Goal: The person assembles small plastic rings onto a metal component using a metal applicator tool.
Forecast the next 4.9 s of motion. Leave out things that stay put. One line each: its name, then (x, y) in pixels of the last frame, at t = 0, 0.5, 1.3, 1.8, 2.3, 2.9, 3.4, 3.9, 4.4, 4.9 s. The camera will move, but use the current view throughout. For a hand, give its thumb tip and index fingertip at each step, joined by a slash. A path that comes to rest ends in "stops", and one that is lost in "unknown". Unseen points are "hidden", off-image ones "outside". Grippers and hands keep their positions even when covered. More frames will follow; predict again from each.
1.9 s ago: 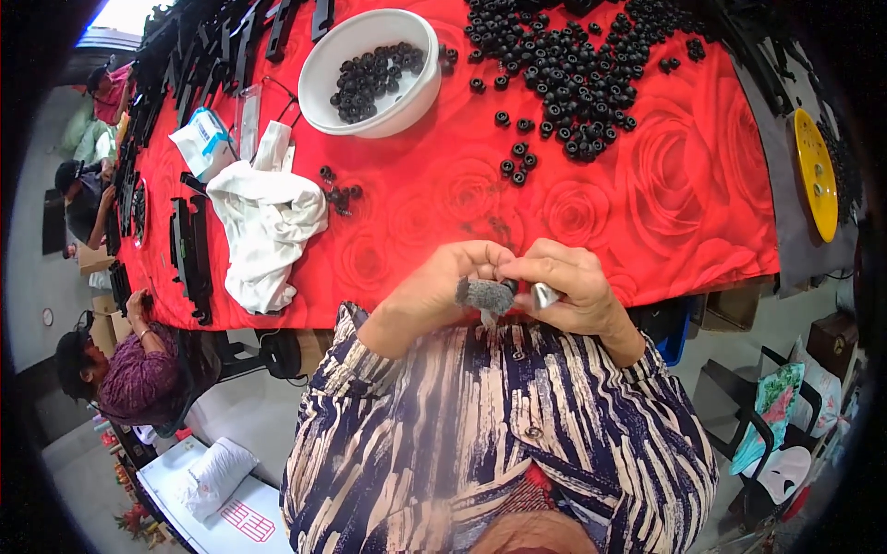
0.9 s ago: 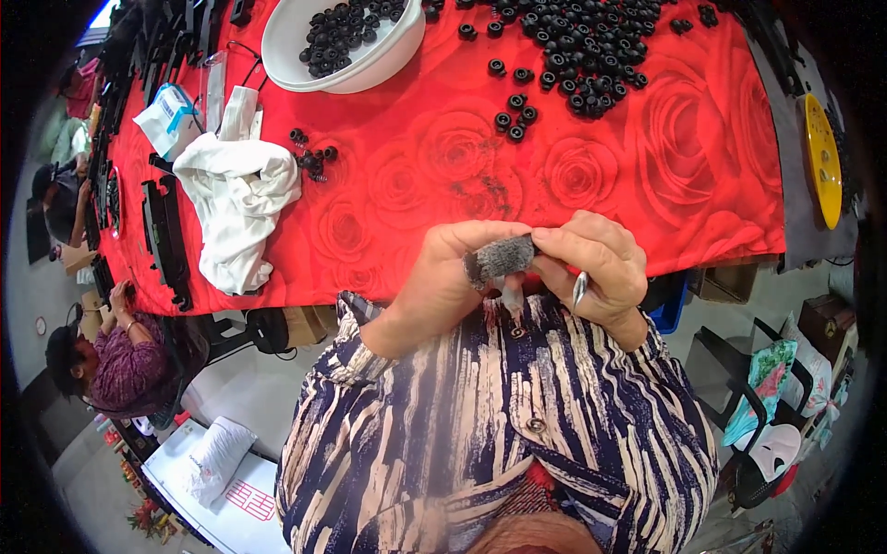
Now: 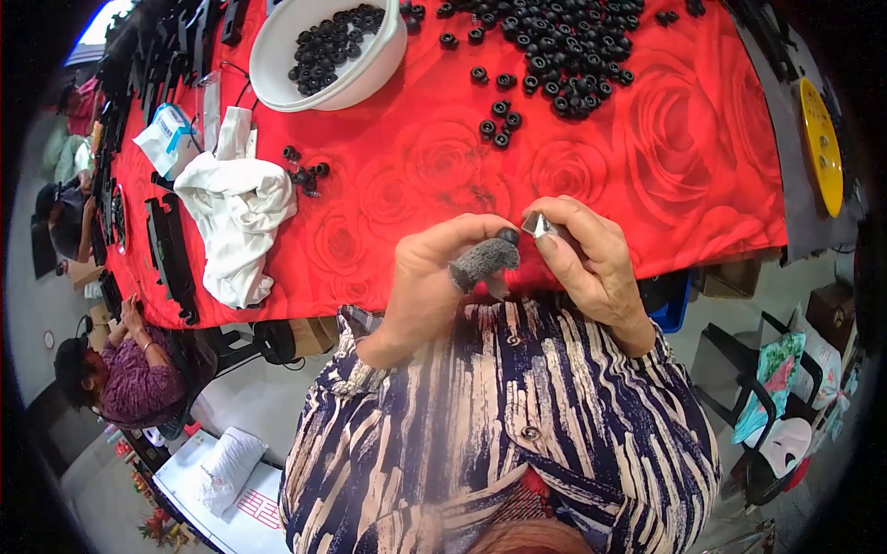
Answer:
silver metal blade tool: (538, 226) (521, 214) (507, 213) (502, 211) (504, 208) (511, 218) (525, 238) (521, 233) (525, 232) (525, 227)
small black plastic ring: (507, 238) (486, 227) (478, 227) (481, 222) (483, 219) (492, 229) (510, 251) (508, 242) (508, 245) (508, 238)
left hand: (497, 253)/(508, 230) (474, 248)/(484, 216) (475, 251)/(475, 217) (477, 244)/(481, 210) (479, 241)/(484, 210) (477, 241)/(497, 222) (480, 241)/(507, 233) (479, 234)/(511, 239) (488, 258)/(508, 235) (491, 250)/(507, 227)
right hand: (538, 238)/(533, 214) (525, 231)/(518, 202) (510, 228)/(505, 199) (507, 227)/(501, 199) (509, 223)/(503, 197) (521, 231)/(510, 203) (533, 255)/(521, 237) (530, 243)/(517, 212) (535, 245)/(523, 218) (534, 241)/(524, 214)

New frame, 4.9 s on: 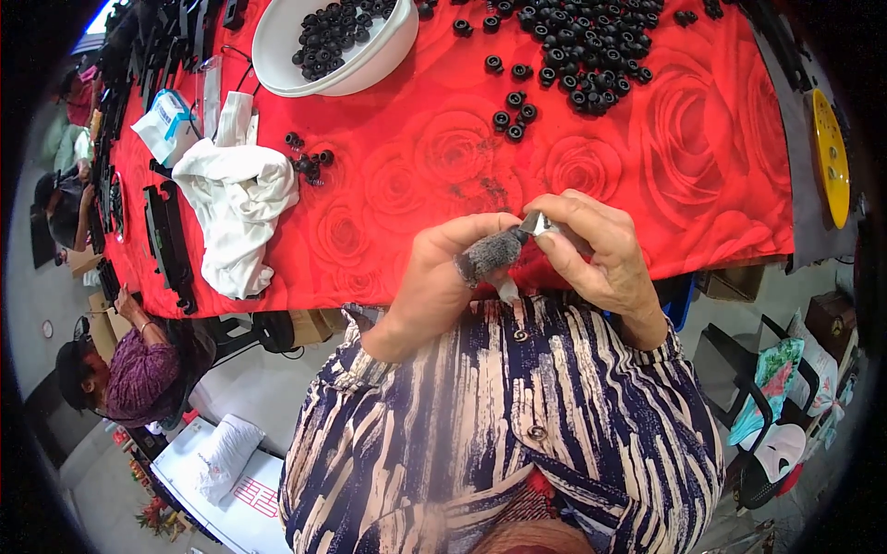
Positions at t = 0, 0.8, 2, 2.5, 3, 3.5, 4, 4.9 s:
silver metal blade tool: (536, 223) (553, 247) (568, 238) (564, 231) (562, 232) (554, 240) (571, 288) (586, 323)
small black plastic ring: (500, 120) (500, 120) (500, 120) (507, 154) (513, 188) (518, 223) (528, 260) (543, 266)
left hand: (501, 247)/(518, 223) (494, 231)/(518, 226) (290, 50)/(287, 32) (489, 116)/(482, 108) (497, 132)/(488, 110) (497, 222)/(513, 205) (511, 250)/(530, 249) (520, 273)/(542, 255)
right hand: (545, 239)/(536, 210) (546, 272)/(539, 230) (549, 222)/(559, 212) (548, 221)/(558, 207) (548, 223)/(555, 208) (520, 238)/(518, 204) (528, 269)/(526, 238) (534, 286)/(549, 263)

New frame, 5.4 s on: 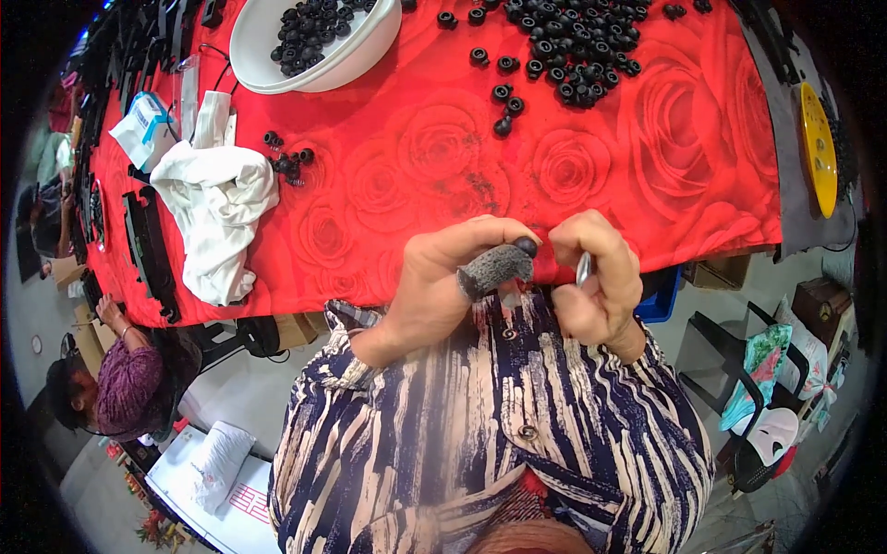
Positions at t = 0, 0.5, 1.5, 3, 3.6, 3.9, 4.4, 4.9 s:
silver metal blade tool: (583, 269) (546, 237) (536, 253) (536, 232) (565, 228) (546, 230) (558, 303) (558, 309)
small black plastic ring: (525, 248) (521, 245) (521, 245) (518, 244) (503, 223) (501, 226) (514, 262) (514, 253)
left hand: (515, 262)/(531, 240) (509, 261)/(527, 236) (502, 255)/(520, 237) (497, 249)/(517, 227) (486, 237)/(498, 214) (483, 247)/(489, 217) (495, 267)/(515, 265) (492, 257)/(518, 244)
right hand: (551, 278)/(559, 239) (548, 251)/(538, 212) (538, 260)/(530, 226) (538, 246)/(537, 216) (522, 244)/(527, 206) (500, 245)/(504, 215) (514, 280)/(511, 252) (509, 275)/(524, 255)

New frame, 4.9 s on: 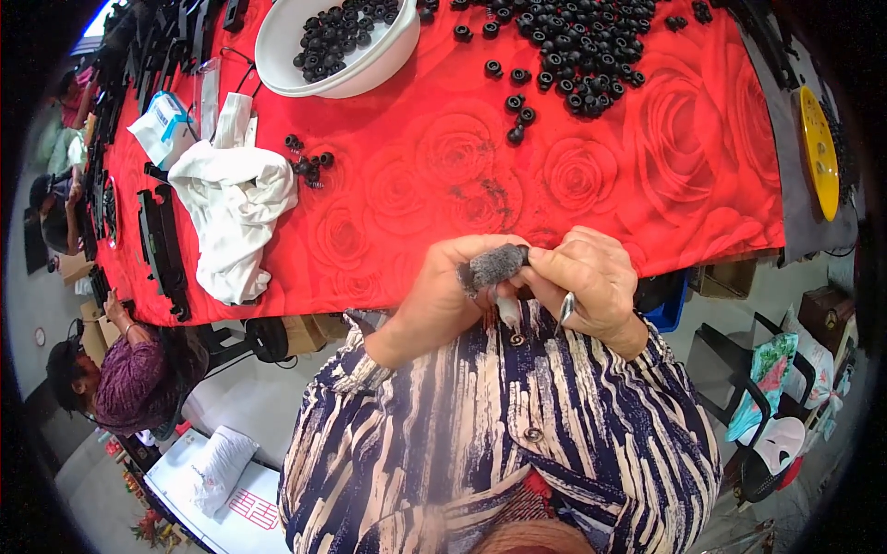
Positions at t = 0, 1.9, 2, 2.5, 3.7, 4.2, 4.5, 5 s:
silver metal blade tool: (567, 307) (551, 263) (571, 236) (563, 224) (542, 305) (560, 268) (568, 301) (575, 257)
small black plastic ring: (524, 255) (491, 230) (398, 159) hidden hidden hidden hidden hidden
small black plastic ring: (514, 136) (514, 136) (514, 136) (514, 136) hidden (519, 264) (520, 260) (521, 257)
left hand: (503, 258)/(528, 246) (478, 238)/(493, 226) (376, 164)/(395, 147) (445, 107)/(447, 96) (505, 276)/(513, 279) (505, 263)/(522, 275) (500, 263)/(524, 254) (501, 266)/(524, 248)
right hand: (520, 277)/(534, 255) (522, 246)/(528, 233) (537, 227)/(546, 217) (536, 214)/(546, 203) (520, 299)/(508, 261) (516, 285)/(512, 256) (516, 276)/(522, 246) (543, 275)/(552, 237)

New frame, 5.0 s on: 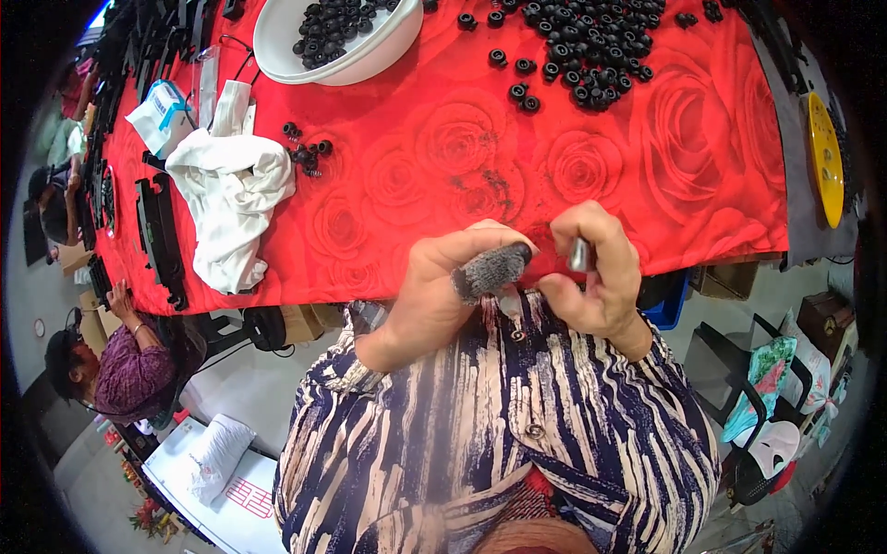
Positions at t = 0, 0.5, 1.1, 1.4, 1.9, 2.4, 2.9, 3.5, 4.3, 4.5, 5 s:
silver metal blade tool: (579, 255) (548, 237) (543, 242) (542, 239) (565, 247) (539, 281) (562, 240) (577, 291) (553, 234) (545, 235) (544, 243)
small black plastic ring: (524, 252) (528, 250) (530, 253) (527, 249) (498, 225) (516, 248) (520, 242) (534, 263) (528, 248) (529, 251) (532, 258)
left hand: (503, 261)/(528, 243) (507, 261)/(527, 244) (506, 260)/(530, 246) (505, 257)/(528, 244) (480, 221)/(508, 230) (492, 237)/(513, 254) (505, 258)/(512, 226) (514, 268)/(532, 264) (509, 258)/(527, 240) stops
right hand: (545, 272)/(556, 233) (549, 248)/(544, 222) (546, 253)/(540, 228) (543, 252)/(540, 226) (544, 267)/(538, 237) (521, 261)/(524, 233) (513, 251)/(522, 223) (522, 289)/(526, 251) (558, 244)/(552, 219) (552, 245)/(546, 221) (552, 252)/(546, 234)

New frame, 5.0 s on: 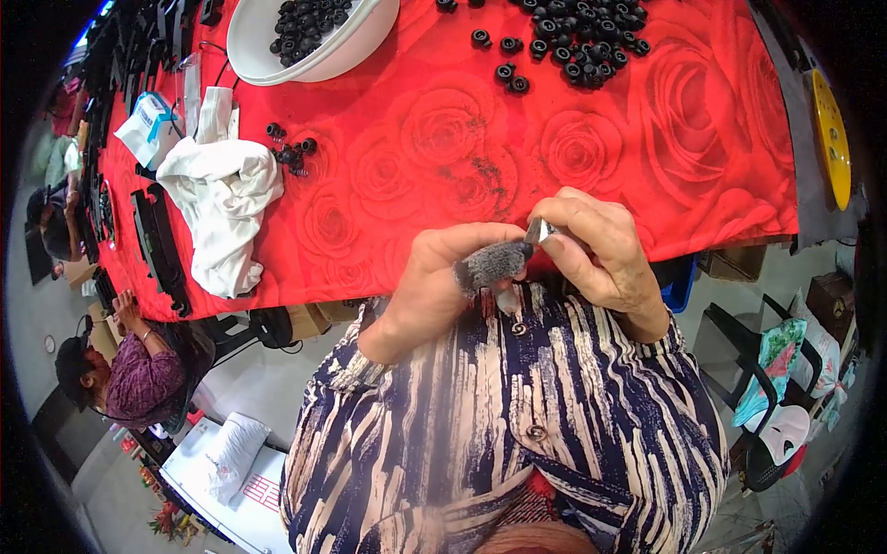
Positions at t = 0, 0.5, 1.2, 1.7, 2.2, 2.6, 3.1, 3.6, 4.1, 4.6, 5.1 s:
silver metal blade tool: (539, 231) (539, 232) (532, 243) (579, 222) (566, 208) (556, 211) (557, 214) (561, 209) (582, 224) (548, 272) (557, 279)
small black plastic ring: (525, 249) (525, 249) (516, 231) (393, 151) hidden hidden hidden hidden hidden hidden hidden
small black plastic ring: (520, 84) (520, 84) (520, 84) (520, 84) (520, 84) hidden hidden hidden (462, 170) (505, 251) (508, 285)
small black plastic ring: (504, 72) (504, 72) (504, 72) (504, 72) (504, 72) (489, 83) (472, 97) stops
left hand: (501, 257)/(522, 235) (502, 254)/(525, 236) (493, 230)/(517, 239) (369, 156)/(387, 136) (437, 81)/(442, 60) (515, 89)/(520, 66) (456, 140)/(461, 117) (447, 127)/(439, 107) (459, 171)/(459, 160) (494, 245)/(508, 226) (508, 291)/(526, 272)
right hand: (547, 240)/(540, 222) (548, 242)/(540, 224) (517, 250)/(515, 215) (547, 209)/(561, 203) (545, 200)/(555, 188) (540, 207)/(550, 192) (539, 201)/(549, 193) (546, 204)/(551, 189) (542, 217)/(550, 192) (512, 260)/(508, 230) (520, 293)/(503, 265)

